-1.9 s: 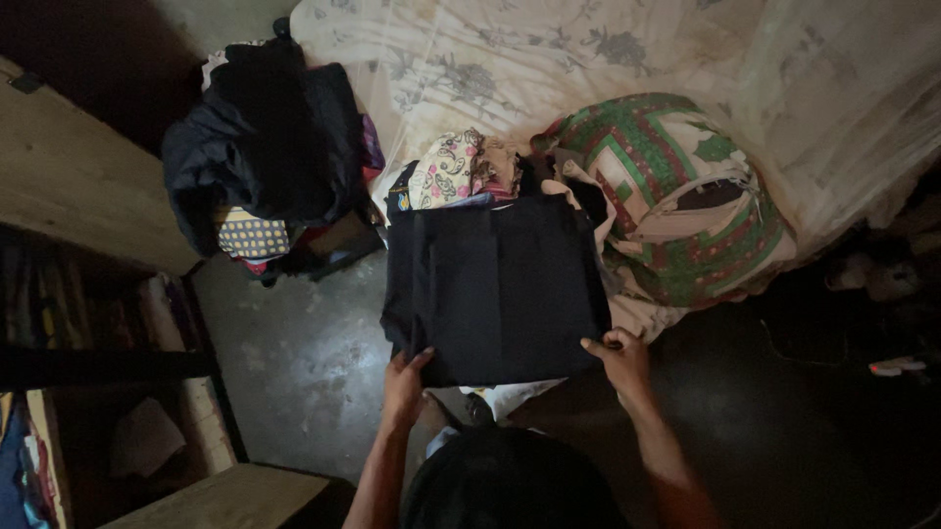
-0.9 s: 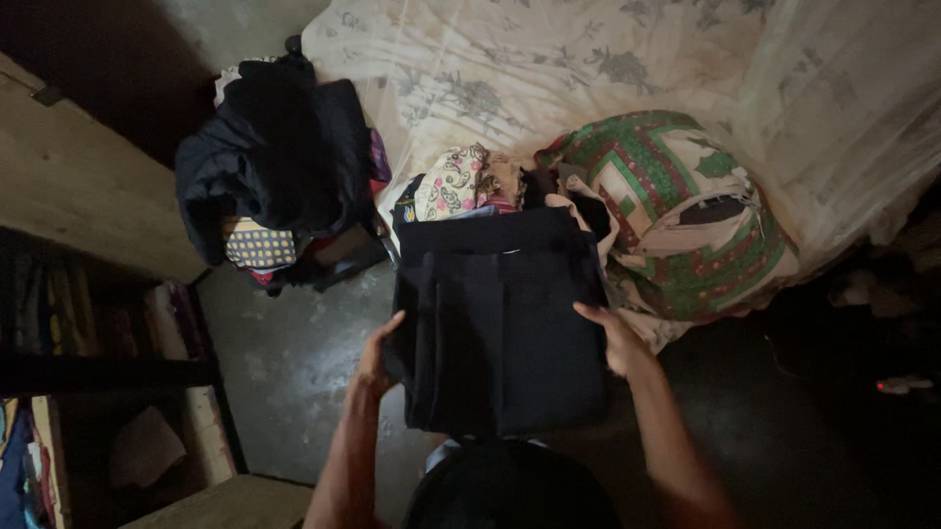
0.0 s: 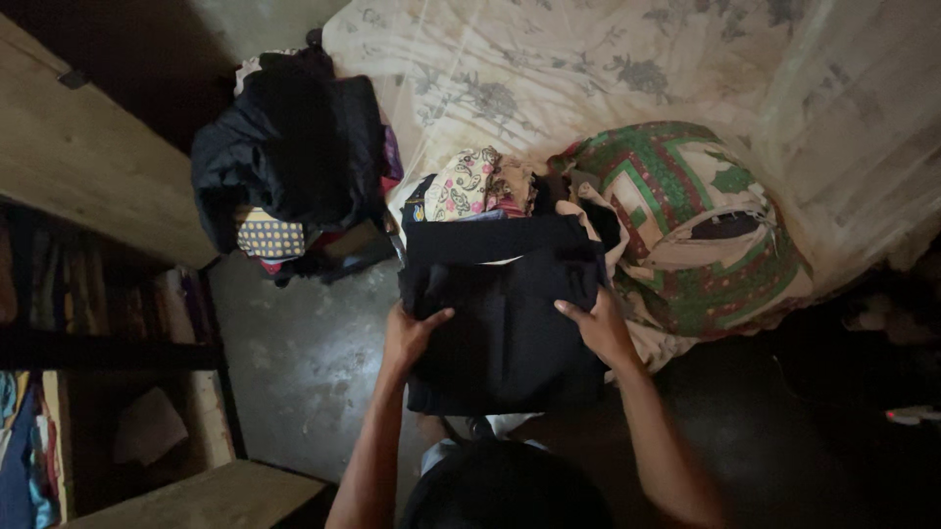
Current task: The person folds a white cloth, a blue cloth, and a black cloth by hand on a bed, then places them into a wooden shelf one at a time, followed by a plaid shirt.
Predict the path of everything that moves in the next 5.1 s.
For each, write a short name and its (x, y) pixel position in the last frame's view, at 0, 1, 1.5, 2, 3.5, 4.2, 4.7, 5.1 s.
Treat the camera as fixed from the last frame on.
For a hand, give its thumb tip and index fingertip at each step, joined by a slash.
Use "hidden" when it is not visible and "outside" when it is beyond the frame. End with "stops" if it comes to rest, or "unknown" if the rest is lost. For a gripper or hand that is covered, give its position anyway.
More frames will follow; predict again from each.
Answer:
folded black trousers: (504, 332) outside outside outside outside outside outside outside
left hand: (449, 311)/(431, 298) outside outside outside outside outside outside outside
right hand: (557, 302)/(565, 280) (586, 415)/(581, 393) outside outside outside outside outside outside

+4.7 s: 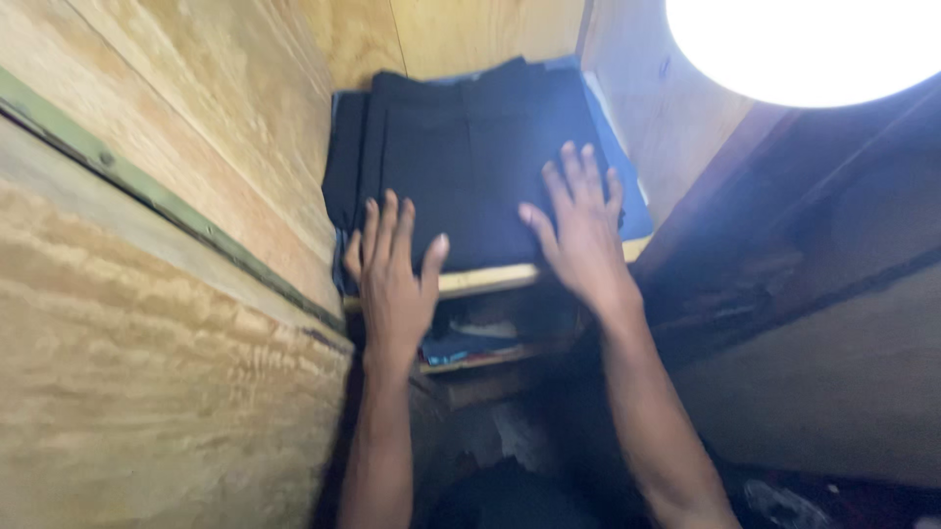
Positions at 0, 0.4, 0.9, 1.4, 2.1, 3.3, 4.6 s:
folded black trousers: (470, 169) (478, 163) (469, 158) (477, 156) (470, 148) (459, 164) (459, 164)
left hand: (440, 243)/(404, 208) (425, 271)/(415, 231) (393, 271)/(412, 208) (386, 250)/(399, 206) (379, 255)/(391, 205) (423, 258)/(366, 216) outside/(644, 506)
right hand: (525, 217)/(544, 172) (559, 256)/(547, 208) (570, 228)/(563, 183) (568, 233)/(553, 184) (583, 220)/(576, 163) (525, 243)/(564, 197) outside/(696, 522)

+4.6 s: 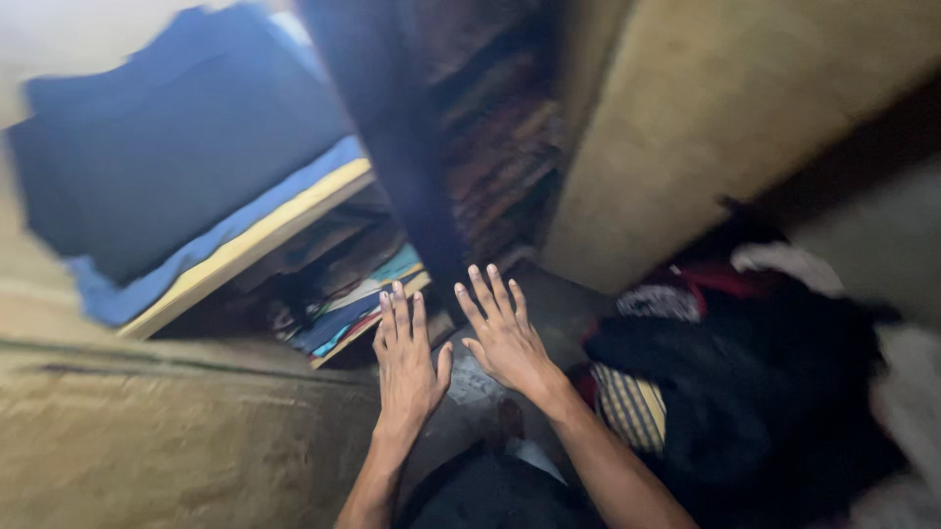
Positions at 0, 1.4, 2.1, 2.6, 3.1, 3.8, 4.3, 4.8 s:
left hand: (449, 346)/(413, 293) (702, 505)/(751, 465) (713, 511)/(742, 472) (704, 514)/(740, 479) (703, 509)/(729, 469) (701, 468)/(670, 426) (716, 509)/(703, 481) (705, 508)/(702, 480)
right hand: (465, 346)/(460, 285) (731, 501)/(782, 483) (749, 506)/(800, 490) (745, 512)/(795, 497) (751, 525)/(783, 506) outside outside outside

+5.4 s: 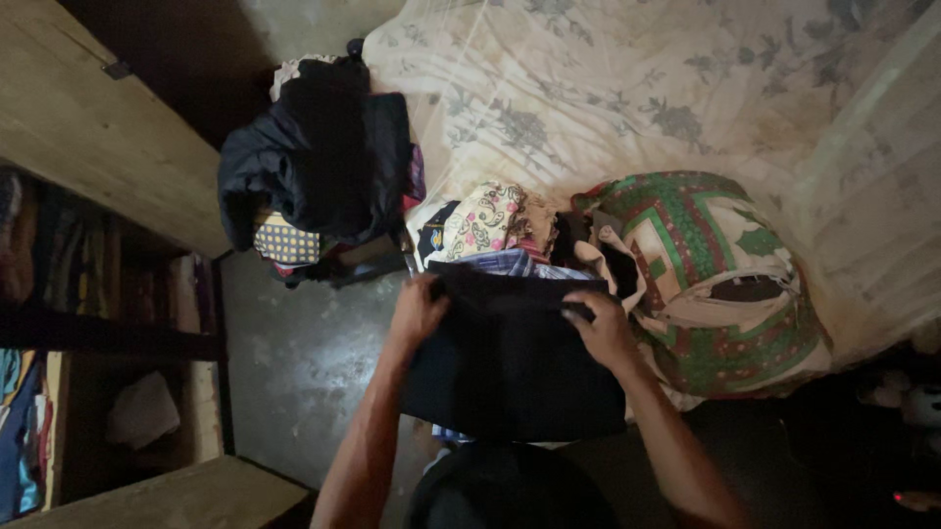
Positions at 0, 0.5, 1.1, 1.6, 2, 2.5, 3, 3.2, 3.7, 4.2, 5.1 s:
folded plain black cloth: (512, 357) (501, 350) (517, 354) (509, 353) (507, 363) (509, 377) (506, 349) (502, 344) (491, 344) (503, 339) (481, 369)
left hand: (447, 298)/(443, 279) (437, 294)/(427, 278) (431, 319)/(435, 309) (444, 294)/(436, 272) (438, 315)/(434, 292) (438, 341)/(430, 322) (436, 298)/(430, 285) (427, 290)/(426, 280) (415, 319)/(414, 302) (419, 330)/(421, 328) (368, 364)/(369, 355)
right hand: (565, 316)/(564, 297) (551, 305)/(556, 266) (578, 334)/(568, 316) (551, 310)/(563, 272) (555, 318)/(554, 297) (579, 348)/(572, 310) (566, 306)/(569, 278) (571, 273)/(570, 272) (557, 336)/(571, 308) (577, 344)/(574, 316) (569, 319)/(553, 279)

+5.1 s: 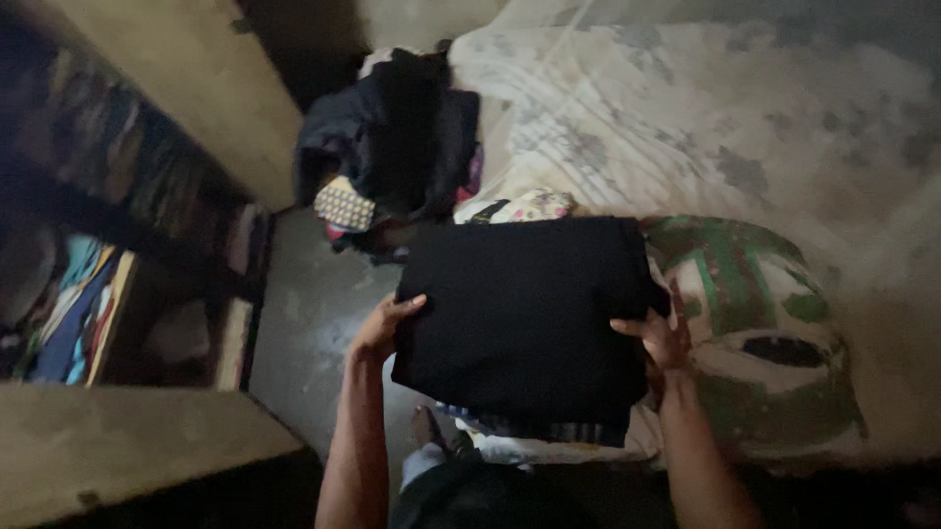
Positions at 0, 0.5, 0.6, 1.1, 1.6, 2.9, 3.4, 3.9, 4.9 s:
folded plain black cloth: (520, 317) (444, 282) (428, 279) (300, 222) (162, 216) outside outside outside outside
left hand: (421, 296)/(422, 293) (330, 295)/(344, 282) (309, 296)/(322, 281) (149, 261)/(165, 239) outside outside outside outside outside
right hand: (617, 316)/(611, 278) (538, 274)/(528, 248) (522, 264)/(512, 235) (404, 195)/(394, 170) (262, 172)/(246, 155) outside outside outside outside

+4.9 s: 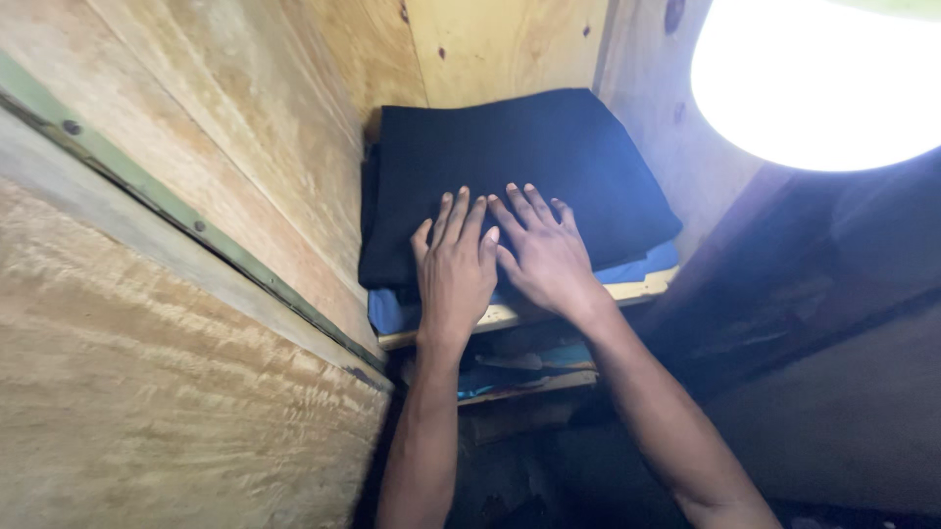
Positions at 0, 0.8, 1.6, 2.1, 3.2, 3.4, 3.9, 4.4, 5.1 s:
folded plain black cloth: (515, 188) (514, 207) (519, 214) (519, 214) (519, 214) (519, 214) hidden hidden hidden
left hand: (494, 235)/(478, 200) (464, 267)/(423, 242) (515, 345)/(497, 300) (536, 369)/(498, 311) outside/(702, 521) outside outside outside outside
right hand: (495, 248)/(502, 199) (587, 244)/(630, 213) (544, 343)/(556, 290) (540, 360)/(557, 299) outside outside outside outside outside

